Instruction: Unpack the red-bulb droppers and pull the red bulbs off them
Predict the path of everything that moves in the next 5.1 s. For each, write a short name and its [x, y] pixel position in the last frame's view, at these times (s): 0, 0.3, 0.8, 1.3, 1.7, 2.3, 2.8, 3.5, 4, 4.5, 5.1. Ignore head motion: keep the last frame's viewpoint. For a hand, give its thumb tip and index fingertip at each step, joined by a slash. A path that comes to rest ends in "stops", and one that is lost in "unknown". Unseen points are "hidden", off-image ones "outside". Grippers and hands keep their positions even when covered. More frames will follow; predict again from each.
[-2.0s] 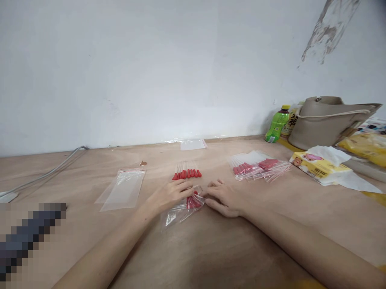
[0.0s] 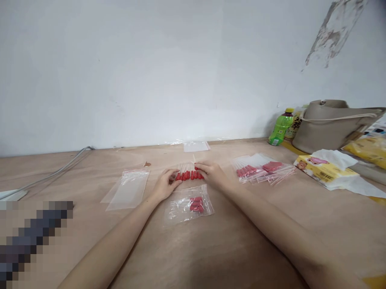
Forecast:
clear zip bag: [189, 206] [189, 206] [189, 206] [189, 206] [188, 203] [189, 204] [191, 204] [182, 214] [178, 216] [129, 180] [127, 192]
small bunch of red-bulb droppers: [193, 205] [193, 205] [193, 205] [193, 205] [193, 205] [198, 201] [208, 196] [227, 166] [202, 166] [201, 172] hidden
left hand: [182, 181]/[180, 172] [182, 181]/[182, 175] [182, 180]/[181, 173] [181, 188]/[183, 183] [190, 210]/[195, 195] [189, 210]/[195, 195] [189, 211]/[194, 194] [183, 208]/[182, 206] [177, 200]/[172, 201] [125, 175]/[124, 170] [189, 182]/[187, 171]
right hand: [198, 169]/[193, 168] [192, 176]/[188, 175] [193, 172]/[195, 172] [210, 180]/[210, 178] [200, 211]/[200, 203] [203, 209]/[201, 200] [211, 203]/[210, 195] [233, 165]/[232, 160] [205, 172]/[199, 170] [199, 176]/[197, 173] [204, 182]/[199, 169]

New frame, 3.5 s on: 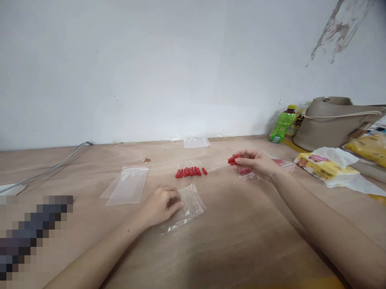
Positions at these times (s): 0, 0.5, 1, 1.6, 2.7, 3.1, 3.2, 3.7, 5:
clear zip bag: [182, 210] [178, 211] [128, 176] [127, 187] stops
clear zip bag: hidden hidden hidden hidden hidden hidden [247, 162] [244, 164] [208, 204]
small bunch of red-bulb droppers: [228, 163] [202, 162] [201, 169] hidden hidden hidden hidden hidden hidden
left hand: [183, 203]/[182, 202] [177, 196]/[172, 197] [125, 171]/[124, 165] [189, 178]/[187, 167] [194, 178]/[191, 165] [190, 184]/[179, 162] [184, 187]/[175, 167] [160, 189]/[150, 176] [198, 200]/[189, 183]
right hand: [234, 161]/[233, 157] [205, 169]/[200, 166] [199, 172]/[197, 169] [204, 178]/[200, 165] [199, 180]/[199, 166] [206, 175]/[208, 164] [218, 171]/[219, 167] [248, 173]/[240, 172] [195, 194]/[187, 197]

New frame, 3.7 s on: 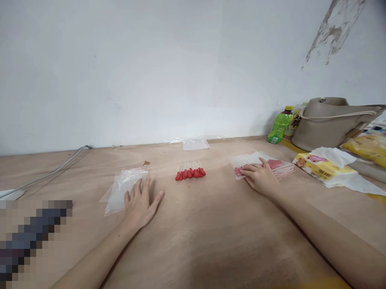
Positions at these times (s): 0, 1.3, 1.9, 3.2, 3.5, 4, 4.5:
clear zip bag: [244, 165] [208, 207] [208, 207] [214, 219] [213, 221] [211, 210] [211, 210]
small bunch of red-bulb droppers: hidden [202, 209] [202, 208] [205, 216] [200, 219] [200, 214] [205, 211]
left hand: [159, 192]/[150, 179] [197, 202]/[189, 185] [188, 200]/[191, 190] [190, 205]/[194, 209] [190, 205]/[192, 208] [190, 212]/[195, 213] [185, 210]/[190, 213]
right hand: [247, 175]/[240, 173] [195, 196]/[187, 199] [198, 194]/[195, 196] [196, 204]/[196, 206] [193, 214]/[193, 214] [196, 205]/[195, 209] [201, 203]/[197, 205]

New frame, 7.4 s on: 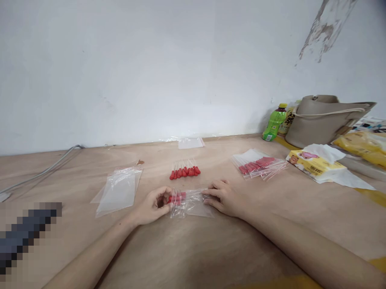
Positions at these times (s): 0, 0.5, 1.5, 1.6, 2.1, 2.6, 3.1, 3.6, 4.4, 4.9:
small bunch of red-bulb droppers: [179, 199] [171, 202] [163, 170] [164, 172] [163, 173] [167, 175] [167, 175] [167, 175] hidden hidden
small bunch of red-bulb droppers: [186, 195] [186, 195] [186, 195] [186, 195] [186, 195] [186, 195] [188, 194] [183, 199] [165, 183] [159, 156]
left hand: [172, 204]/[174, 198] [169, 205]/[173, 201] [167, 170]/[167, 168] [169, 170]/[169, 170] [164, 171]/[164, 170] [180, 199]/[185, 194] [185, 198]/[186, 194] [179, 203]/[185, 194] [163, 185]/[164, 179] [159, 160]/[159, 156]
right hand: [206, 202]/[202, 194] [211, 197]/[208, 191] [212, 197]/[207, 190] [212, 197]/[208, 190] [213, 196]/[208, 191] [209, 199]/[204, 190] [209, 198]/[204, 189] [209, 198]/[204, 190] [209, 206]/[204, 195] [209, 205]/[204, 195]

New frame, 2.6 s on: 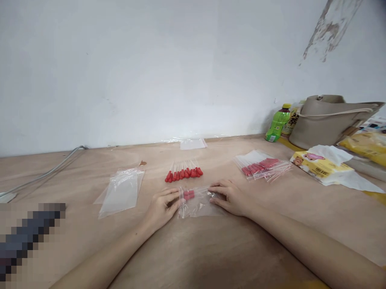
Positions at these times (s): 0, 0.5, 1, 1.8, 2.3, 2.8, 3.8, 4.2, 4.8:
clear zip bag: [201, 201] [201, 201] [200, 202] [201, 200] [199, 202] [199, 202] [198, 205] [200, 203] [119, 179]
clear zip bag: hidden hidden hidden hidden hidden hidden [247, 164] [245, 164] [225, 160]
small bunch of red-bulb droppers: [191, 194] [191, 195] [186, 201] [168, 185] [161, 157] [176, 174] hidden hidden hidden
left hand: [182, 201]/[187, 195] [187, 199]/[188, 196] [181, 205]/[188, 196] [165, 186]/[167, 180] [161, 161]/[161, 157] [176, 173]/[181, 171] [178, 208]/[183, 190] [185, 203]/[180, 193] [117, 183]/[106, 174]
right hand: [212, 200]/[207, 191] [212, 200]/[206, 190] [212, 199]/[207, 191] [212, 207]/[206, 197] [212, 207]/[207, 197] [212, 207]/[207, 197] [212, 210]/[206, 195] [249, 164]/[249, 161] [236, 168]/[228, 164]

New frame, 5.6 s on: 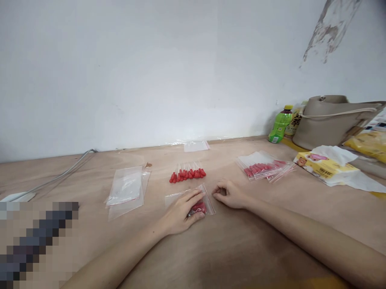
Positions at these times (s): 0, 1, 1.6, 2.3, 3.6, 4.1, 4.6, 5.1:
small bunch of red-bulb droppers: [198, 206] [195, 206] [193, 206] [189, 197] [203, 190] [226, 164] [196, 169] hidden
left hand: [202, 214]/[206, 194] [197, 196]/[202, 199] [200, 199]/[197, 203] [188, 210]/[188, 187] [186, 212]/[185, 190] [183, 207]/[182, 189] [173, 176]/[170, 168] [169, 178]/[167, 171]
right hand: [216, 194]/[213, 195] [207, 201]/[208, 204] [205, 197]/[205, 202] [200, 198]/[198, 199] [204, 188]/[203, 186] [228, 160]/[226, 158] [197, 169]/[192, 168] [199, 170]/[195, 165]

